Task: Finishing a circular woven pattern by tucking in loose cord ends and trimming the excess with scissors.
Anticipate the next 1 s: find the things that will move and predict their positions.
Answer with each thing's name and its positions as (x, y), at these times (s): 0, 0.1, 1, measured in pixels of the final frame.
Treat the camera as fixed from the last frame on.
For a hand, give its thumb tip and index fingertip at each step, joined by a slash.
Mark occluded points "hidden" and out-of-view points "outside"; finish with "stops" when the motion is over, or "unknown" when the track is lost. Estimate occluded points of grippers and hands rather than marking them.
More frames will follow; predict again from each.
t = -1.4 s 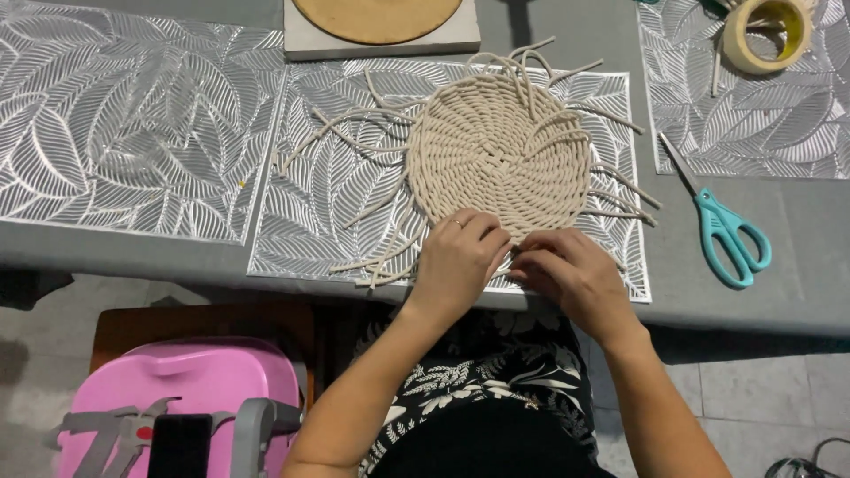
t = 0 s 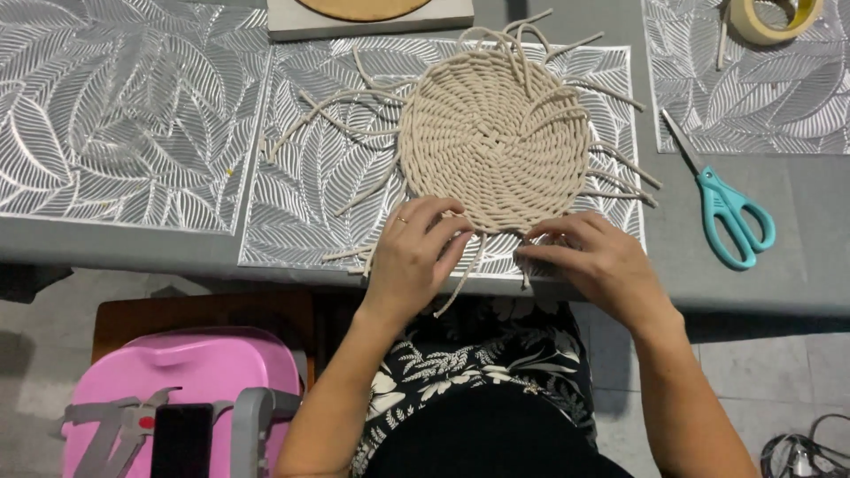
left hand: (470, 238)/(470, 226) (472, 238)/(470, 233) (499, 232)/(495, 228)
right hand: (548, 247)/(530, 253) (536, 252)/(524, 255) (519, 243)/(521, 239)

